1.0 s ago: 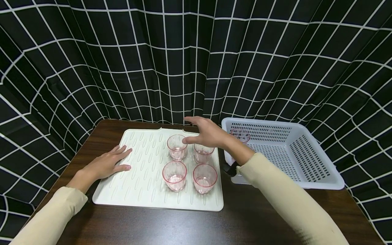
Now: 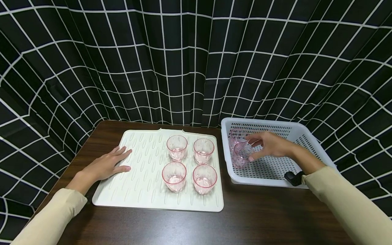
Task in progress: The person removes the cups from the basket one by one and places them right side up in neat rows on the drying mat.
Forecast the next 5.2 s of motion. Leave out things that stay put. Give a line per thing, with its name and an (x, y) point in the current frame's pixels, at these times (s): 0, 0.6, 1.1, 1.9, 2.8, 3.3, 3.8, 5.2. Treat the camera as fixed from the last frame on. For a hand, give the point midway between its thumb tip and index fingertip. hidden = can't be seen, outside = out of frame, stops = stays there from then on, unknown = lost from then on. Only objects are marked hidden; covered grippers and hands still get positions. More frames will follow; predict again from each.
clear pink cup: (243, 154) (242, 157) (242, 155) (241, 132) (201, 136) (173, 146) (152, 158) (146, 175)
right hand: (250, 148) (247, 155) (246, 154) (246, 128) (205, 133) (176, 144) (154, 156) (148, 170)

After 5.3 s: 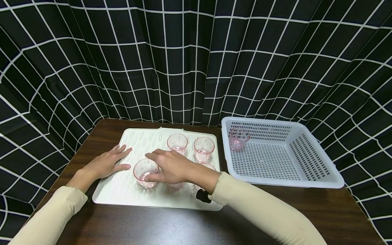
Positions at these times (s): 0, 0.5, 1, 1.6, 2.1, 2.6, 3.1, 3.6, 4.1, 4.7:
clear pink cup: (239, 139) (239, 139) (239, 139) (239, 139) (239, 138) (238, 136) (238, 125) (234, 117) (215, 114) (182, 118)
right hand: (149, 166) (180, 133) (216, 124) (236, 130) (242, 135) (243, 131) (243, 117) (237, 110) (220, 110) (185, 114)

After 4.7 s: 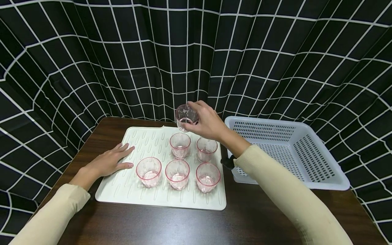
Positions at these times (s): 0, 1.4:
clear pink cup: (187, 118) (154, 143)
right hand: (189, 113) (156, 138)

